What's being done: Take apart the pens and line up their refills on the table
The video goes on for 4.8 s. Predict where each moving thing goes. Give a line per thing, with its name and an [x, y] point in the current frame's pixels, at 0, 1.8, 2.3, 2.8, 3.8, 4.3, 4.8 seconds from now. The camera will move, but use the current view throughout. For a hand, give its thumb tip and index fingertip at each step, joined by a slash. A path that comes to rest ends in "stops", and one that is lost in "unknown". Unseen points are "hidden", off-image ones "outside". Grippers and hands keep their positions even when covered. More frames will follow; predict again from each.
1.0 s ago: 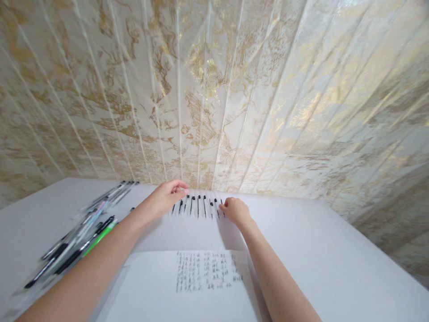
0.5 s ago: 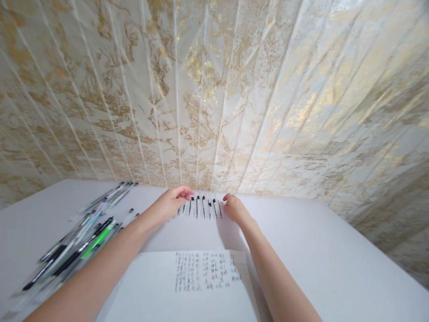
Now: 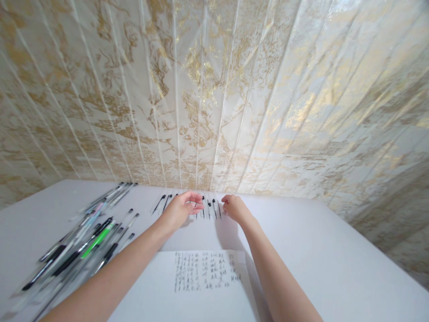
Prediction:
clear pen barrel: hidden hidden hidden [136, 164] [199, 190] stops
right hand: [223, 202]/[221, 201] [231, 195]/[228, 193] [251, 191]/[246, 190] [234, 195]/[228, 196] [202, 201]/[205, 220] [211, 192]/[211, 212] [206, 197]/[208, 207]

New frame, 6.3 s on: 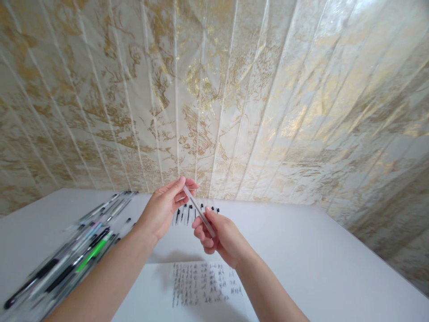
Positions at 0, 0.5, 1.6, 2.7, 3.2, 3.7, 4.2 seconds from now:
clear pen barrel: [199, 211] [198, 204] [205, 208] [212, 196] [226, 213] hidden hidden
black pen refill: hidden hidden hidden [158, 185] [185, 199] [198, 216] [229, 216]
left hand: [187, 178]/[192, 184] [188, 179]/[193, 184] [186, 196]/[199, 198] [135, 175]/[144, 175] [174, 186]/[177, 182] [190, 195]/[192, 194] [196, 202]/[200, 203]
right hand: [204, 205]/[197, 224] [201, 210]/[205, 220] [216, 213]/[215, 215] [222, 206]/[224, 215] [233, 212]/[233, 218] [222, 212]/[219, 216] [231, 215]/[231, 222]

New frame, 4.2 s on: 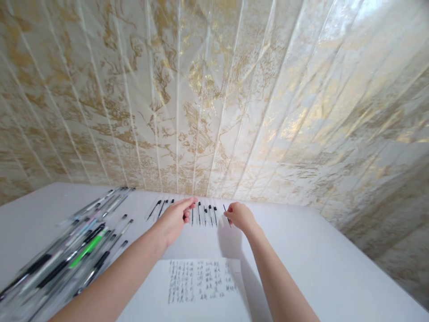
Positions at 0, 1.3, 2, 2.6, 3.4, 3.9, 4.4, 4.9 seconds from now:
clear pen barrel: hidden hidden hidden hidden hidden hidden [92, 191] [199, 189]
small black pen end cap: hidden hidden hidden hidden hidden hidden [106, 178] [193, 165]
left hand: [195, 200]/[198, 201] [202, 198]/[207, 199] [188, 191]/[191, 187] stops
right hand: [228, 214]/[228, 221] [228, 209]/[225, 208] [225, 220]/[223, 219] [227, 233]/[223, 216] [224, 230]/[220, 213] [235, 210]/[233, 200] [231, 205]/[227, 199] [202, 193]/[201, 212]

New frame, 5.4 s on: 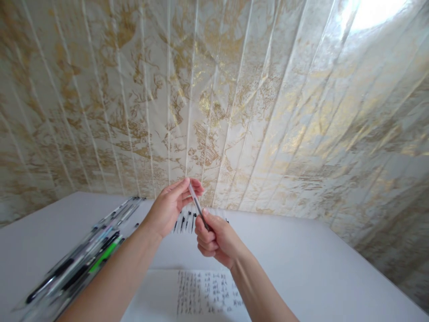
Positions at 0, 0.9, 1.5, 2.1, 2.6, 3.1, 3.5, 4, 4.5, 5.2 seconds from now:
clear pen barrel: [198, 207] [212, 237] [211, 252] [216, 251] [217, 246] [265, 233] [205, 260] [236, 222] stops
black pen refill: hidden hidden hidden hidden hidden [204, 236] [211, 265] [228, 286] [196, 293] [195, 299]
left hand: [190, 179]/[198, 185] [200, 217]/[206, 221] [187, 239]/[192, 238] [193, 243]/[197, 241] [190, 241]/[193, 245] [189, 234]/[189, 237] [209, 252]/[207, 259] [210, 256]/[209, 269] [205, 244]/[204, 261] [206, 255]/[211, 267]
right hand: [205, 207]/[205, 230] [215, 246]/[219, 253] [213, 255]/[218, 263] [225, 254]/[225, 260] [234, 248]/[228, 250] [277, 239]/[272, 241] [219, 267]/[220, 274] [247, 224]/[242, 222] [241, 209]/[236, 215] [237, 221]/[237, 227]

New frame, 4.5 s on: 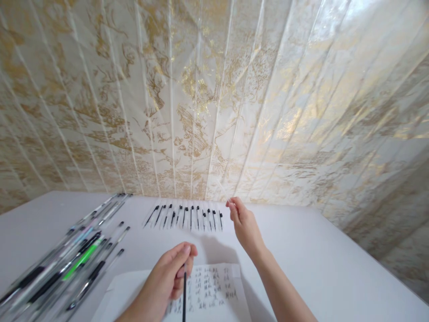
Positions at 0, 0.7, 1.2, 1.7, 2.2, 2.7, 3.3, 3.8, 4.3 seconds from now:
black pen refill: [184, 293] [184, 299] [207, 243] [234, 218] [227, 220] stops
left hand: [193, 242]/[193, 259] [195, 252]/[201, 263] [197, 215]/[200, 220] [201, 238]/[204, 239] [200, 241]/[204, 230] [216, 261]/[218, 250] [215, 266]/[217, 253] [216, 268]/[219, 255] [215, 268]/[219, 256]
right hand: [233, 202]/[228, 208] [230, 213]/[230, 220] [204, 236]/[207, 244] [234, 211]/[236, 215] [204, 252]/[197, 247] [228, 208]/[228, 208] [230, 214]/[232, 211] [223, 208]/[225, 206] [223, 210]/[225, 209]

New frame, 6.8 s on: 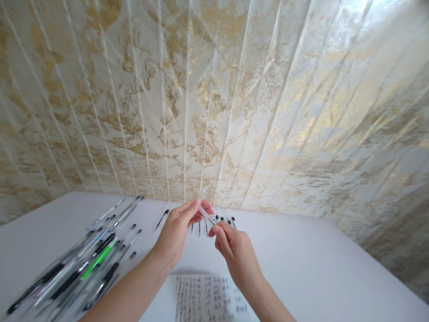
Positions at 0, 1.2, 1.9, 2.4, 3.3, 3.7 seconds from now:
clear pen with black end cap: [210, 220] [210, 226] [210, 227] [210, 223] [220, 221] [217, 220]
left hand: [202, 200]/[210, 210] [195, 196]/[202, 203] [195, 196]/[202, 203] [196, 197]/[202, 204] [191, 200]/[196, 203] [195, 215]/[206, 219]
right hand: [214, 226]/[213, 243] [216, 221]/[214, 239] [217, 222]/[213, 241] [212, 228]/[215, 237] [222, 226]/[224, 232] [232, 224]/[228, 227]

